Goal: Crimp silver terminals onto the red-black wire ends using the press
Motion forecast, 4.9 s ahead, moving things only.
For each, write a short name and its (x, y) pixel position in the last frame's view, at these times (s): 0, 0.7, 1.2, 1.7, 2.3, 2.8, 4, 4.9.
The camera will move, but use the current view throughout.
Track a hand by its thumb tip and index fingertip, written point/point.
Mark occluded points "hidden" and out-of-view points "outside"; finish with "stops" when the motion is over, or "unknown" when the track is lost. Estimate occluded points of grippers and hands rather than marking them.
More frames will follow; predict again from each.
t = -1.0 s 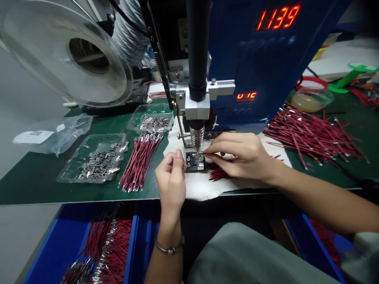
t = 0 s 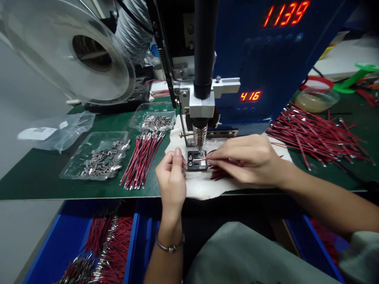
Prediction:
red-black wire with silver terminal: (208, 159) (211, 159) (207, 173) (134, 168) (138, 154) (138, 153) hidden hidden
small silver terminal: hidden hidden hidden hidden hidden hidden (107, 155) (191, 151)
left hand: (178, 149)/(183, 166) (175, 151)/(180, 166) (225, 179)/(228, 188) (146, 162)/(144, 161) (142, 154)/(138, 155) (147, 151)/(137, 157) (110, 155)/(105, 156) (190, 151)/(188, 150)
right hand: (217, 162)/(207, 164) (216, 162)/(211, 164) (215, 178)/(207, 176) (230, 155)/(220, 154) (225, 158)/(226, 157) (223, 158)/(224, 158) (225, 163)/(222, 167) (211, 154)/(207, 153)

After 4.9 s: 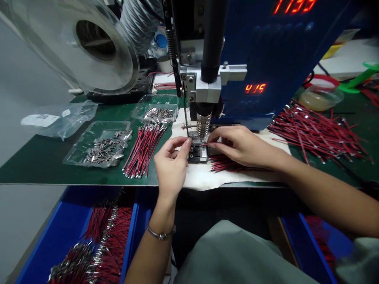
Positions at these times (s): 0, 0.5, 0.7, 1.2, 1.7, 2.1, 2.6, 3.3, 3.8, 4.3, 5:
left hand: (192, 141)/(189, 141) (194, 144)/(194, 138) (197, 145)/(194, 143) stops

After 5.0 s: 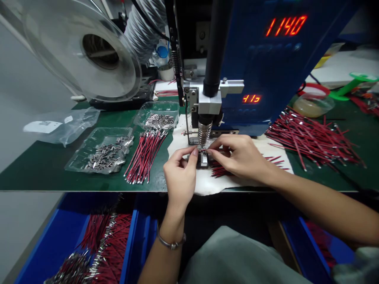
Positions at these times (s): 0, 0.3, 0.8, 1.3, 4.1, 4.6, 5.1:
right hand: (211, 152)/(210, 153) (211, 151)/(210, 153) (212, 152)/(211, 152) (212, 153)/(210, 153) (248, 175)/(243, 174) (247, 176)/(245, 178) (244, 179)/(242, 178)

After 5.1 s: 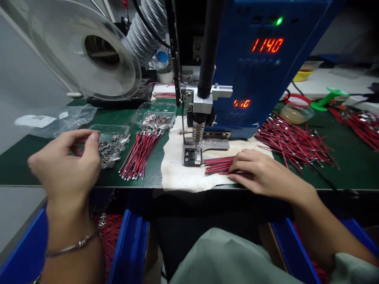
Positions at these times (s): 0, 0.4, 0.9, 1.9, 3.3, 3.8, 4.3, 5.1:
red-black wire: hidden hidden (212, 150) (203, 149) stops
small silver terminal: hidden hidden (118, 146) (183, 137) (195, 147) stops
left hand: (102, 138)/(94, 132) (120, 146)/(115, 144) (118, 147)/(117, 147) (186, 135)/(189, 139) (194, 147)/(192, 147) stops
right hand: (234, 176)/(232, 176) (234, 173)/(230, 174) (222, 152)/(218, 155) (204, 150)/(202, 149) (204, 150)/(203, 151) stops

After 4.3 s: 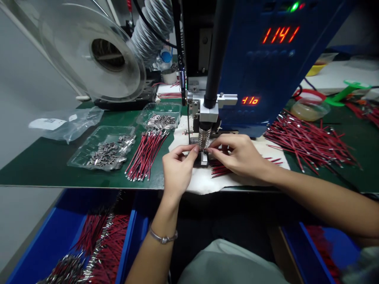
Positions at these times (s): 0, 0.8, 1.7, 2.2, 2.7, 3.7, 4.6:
left hand: (199, 148)/(198, 147) (199, 148)/(198, 147) (200, 148)/(198, 147) (199, 148)/(198, 150) (199, 148)/(198, 149) (192, 144)/(192, 152) (184, 141)/(188, 156)

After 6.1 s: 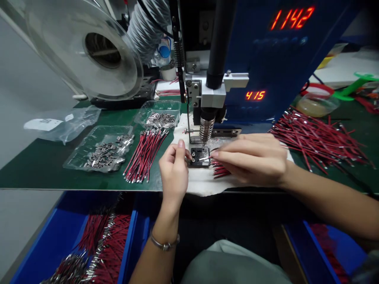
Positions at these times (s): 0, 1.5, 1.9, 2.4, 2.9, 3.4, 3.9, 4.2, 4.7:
small silver terminal: (203, 159) (204, 149) stops
right hand: (223, 160)/(214, 161) (217, 152)/(212, 150) stops

